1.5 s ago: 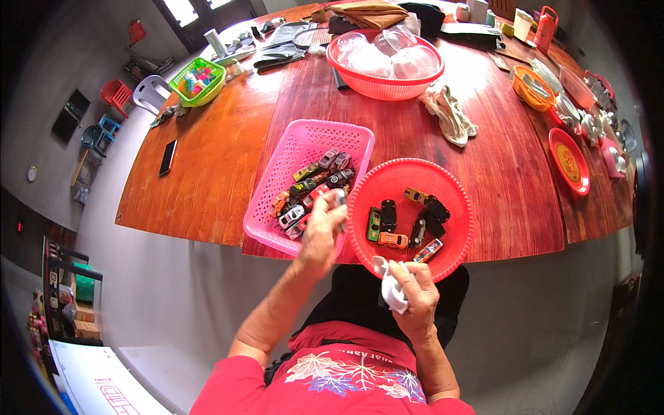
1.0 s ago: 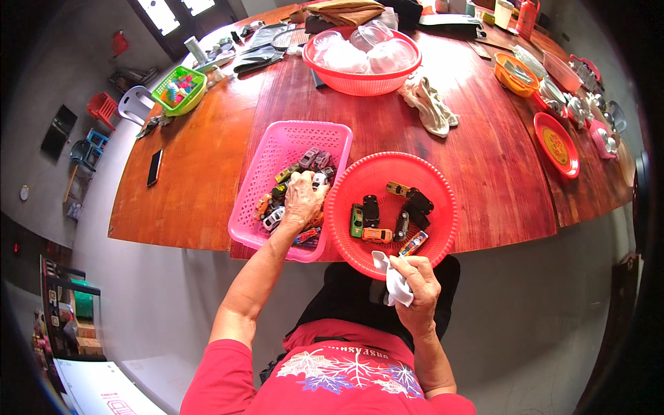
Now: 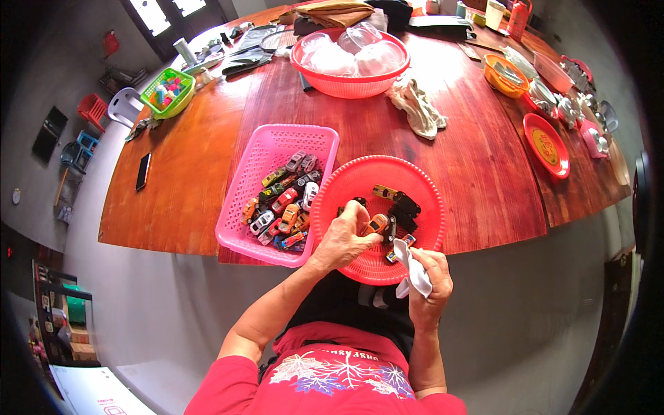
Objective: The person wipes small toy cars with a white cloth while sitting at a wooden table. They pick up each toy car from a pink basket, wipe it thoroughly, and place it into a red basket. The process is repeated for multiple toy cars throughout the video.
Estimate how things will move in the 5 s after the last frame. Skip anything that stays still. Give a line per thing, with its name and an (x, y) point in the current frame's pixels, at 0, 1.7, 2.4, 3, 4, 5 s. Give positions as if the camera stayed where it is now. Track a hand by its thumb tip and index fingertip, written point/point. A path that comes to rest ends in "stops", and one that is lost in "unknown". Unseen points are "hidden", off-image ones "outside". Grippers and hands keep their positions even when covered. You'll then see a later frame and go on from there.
white wiping cloth: (414, 272) (388, 268) (372, 259) (388, 250) (355, 291) (356, 257)
orange toy car: (377, 224) (364, 255) (359, 264) (363, 257) (354, 237) (348, 251)
left hand: (378, 235)/(367, 219) (354, 238)/(369, 229) (348, 234)/(368, 228) (355, 233)/(363, 227) (339, 228)/(352, 230) (346, 242)/(361, 228)
right hand: (411, 270)/(415, 252) (378, 263)/(382, 241) (370, 259)/(375, 230) (381, 252)/(388, 225) (352, 292)/(354, 261) (359, 267)/(361, 240)

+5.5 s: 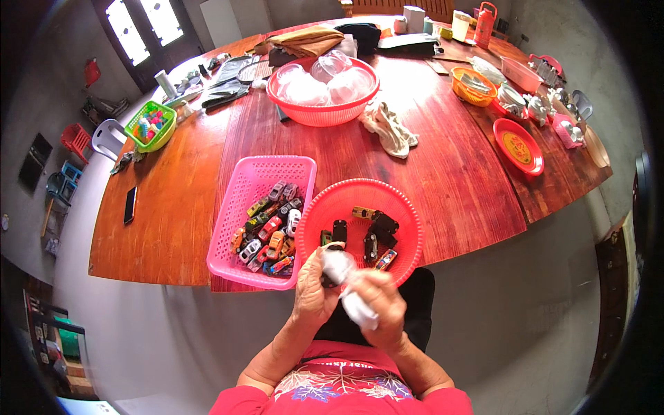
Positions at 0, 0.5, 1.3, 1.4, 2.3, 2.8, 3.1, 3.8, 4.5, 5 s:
white wiping cloth: (353, 296) (344, 295) (351, 286) (353, 290) (363, 282) (359, 279) (351, 285) (341, 272) (340, 284) (339, 275)
orange toy car: (330, 276) (333, 268) (340, 275) (338, 277) (344, 282) (341, 276) (331, 265) hidden hidden hidden
left hand: (313, 248)/(333, 244) (321, 251)/(329, 245) (334, 258)/(340, 257) (331, 259)/(338, 258) (341, 258)/(347, 261) (334, 253)/(340, 258) (334, 253)/(336, 251) (318, 254)/(340, 248) (320, 253)/(347, 244) (323, 257)/(342, 253)
right hand: (354, 297)/(354, 279) (347, 294)/(342, 273) (349, 285)/(348, 268) (353, 288)/(350, 271) (358, 283)/(359, 268) (352, 280)/(359, 262) (343, 284)/(348, 264) (345, 272)/(343, 251) (335, 278)/(339, 257) (337, 273)/(336, 250)

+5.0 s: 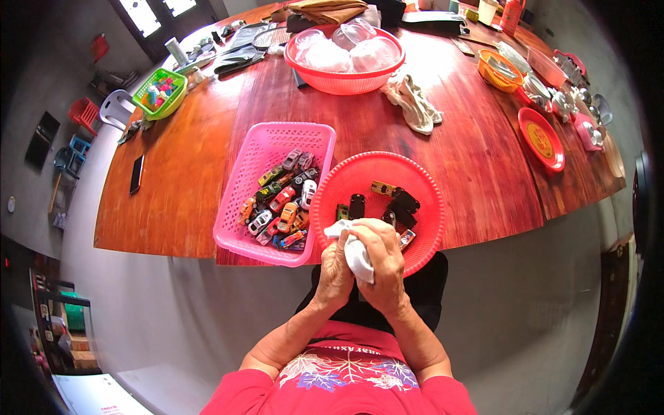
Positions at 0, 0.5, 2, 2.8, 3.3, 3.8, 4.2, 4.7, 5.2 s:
white wiping cloth: (357, 256) (352, 272) (369, 290) (364, 264) (374, 265) (373, 267) (371, 268) (402, 257) (426, 240)
orange toy car: hidden (349, 241) (341, 249) (308, 224) (292, 212) (280, 169) (285, 169) stops
white toy car with blue markings and black underside: (357, 206) (357, 206) (357, 206) (357, 206) (357, 206) (357, 206) (357, 206) (366, 207) (377, 207)
left hand: (341, 234)/(360, 230) (338, 224)/(357, 224) (322, 231)/(329, 223) (341, 243)/(362, 231) (296, 199)/(305, 197) (284, 161)/(285, 159) (288, 163)/(280, 153) (363, 219)/(359, 197) (377, 204)/(389, 185)
right hand: (355, 253)/(356, 228) (346, 280)/(357, 251) (351, 289)/(356, 275) (356, 266)/(359, 248) (378, 265)/(378, 253) (375, 268)/(377, 254) (373, 268)/(375, 254) (405, 256)/(409, 246) (434, 235)/(436, 224)

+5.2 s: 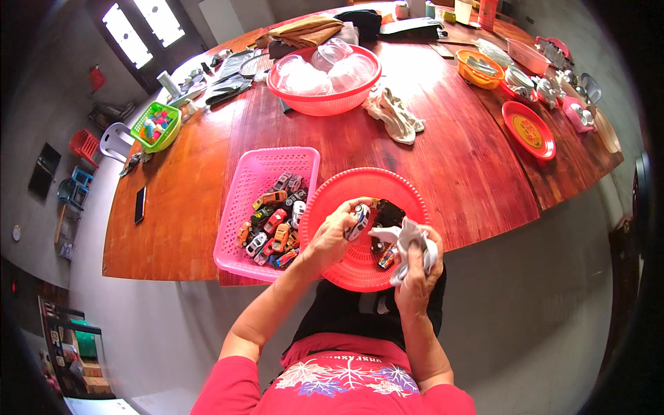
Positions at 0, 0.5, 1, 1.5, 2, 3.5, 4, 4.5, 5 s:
white wiping cloth: (409, 247) (353, 266) (358, 246) (344, 263) (356, 260) (353, 250) (340, 287) (331, 285) (351, 264)
white toy car with blue markings and black underside: (357, 221) (349, 233) (347, 243) (346, 255) (344, 267) (342, 264) (333, 260) (330, 261) (337, 270)
left hand: (359, 218)/(370, 198) (335, 222)/(354, 212) (336, 235)/(354, 224) (314, 242)/(351, 236) (334, 245)/(356, 244) (324, 247)/(357, 240) (314, 235)/(335, 238) (314, 233)/(330, 244) (321, 250)/(325, 238)
right hand: (417, 241)/(418, 230) (346, 274)/(355, 240) (352, 253)/(365, 229) (346, 261)/(339, 241) (351, 258)/(353, 247) (350, 251)/(348, 236) (339, 295)/(336, 285) (329, 298)/(325, 288) (341, 269)/(341, 253)

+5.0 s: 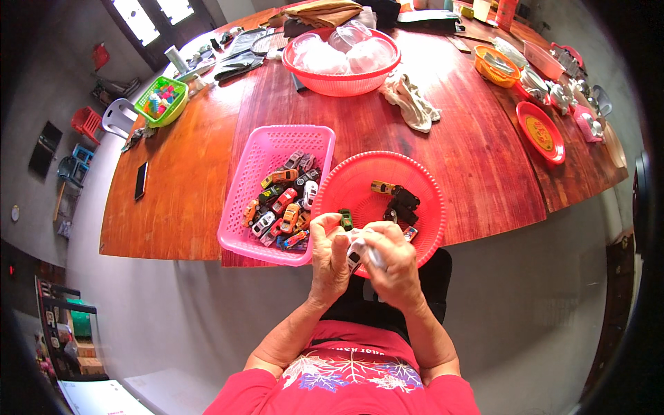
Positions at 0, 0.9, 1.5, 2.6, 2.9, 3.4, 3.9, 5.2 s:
white wiping cloth: (369, 249) (360, 276) (356, 266) (367, 244) (359, 269) (356, 251) (354, 259) (351, 277)
white toy car with blue markings and black underside: (355, 254) (363, 244) (350, 244) (353, 254) (350, 240) (345, 252) (342, 241) (338, 242)
left hand: (341, 233)/(343, 220) (349, 224)/(371, 231) (338, 224)/(346, 221) (340, 226)/(357, 221) (332, 223)/(357, 220) (333, 221)/(358, 215) (323, 222)/(349, 219) (320, 218)/(337, 224)
right hand: (358, 253)/(360, 237) (359, 284)/(355, 266) (353, 278)/(348, 264) (359, 248)/(362, 231) (357, 270)/(354, 258) (356, 260)/(351, 243) (356, 267)/(349, 251) (347, 281)/(343, 265)

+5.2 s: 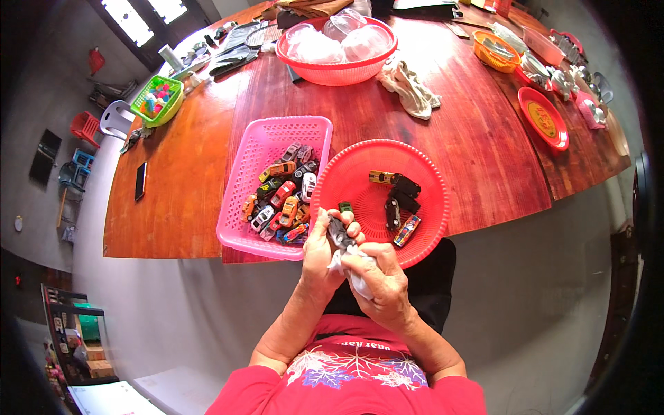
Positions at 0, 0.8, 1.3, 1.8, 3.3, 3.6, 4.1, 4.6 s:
white wiping cloth: (353, 271) (401, 232) (387, 236) (371, 242) (362, 249) (376, 262) (344, 242) (336, 249)
white toy car with blue markings and black underside: (339, 234) (363, 241) (357, 247) (354, 254) (345, 249) (346, 245) (335, 232) (347, 230)
left hand: (320, 210)/(337, 216) (358, 246)/(368, 231) (363, 258)/(361, 238) (363, 258)/(362, 244) (334, 237)/(349, 230) (335, 241)/(345, 233) (327, 240)/(335, 225) (320, 237)/(339, 218)
right hand: (349, 275)/(343, 259) (391, 231)/(399, 215) (375, 226)/(372, 223) (365, 232)/(364, 227) (363, 271)/(368, 231) (377, 262)/(380, 248) (347, 271)/(344, 246) (344, 265)/(339, 249)

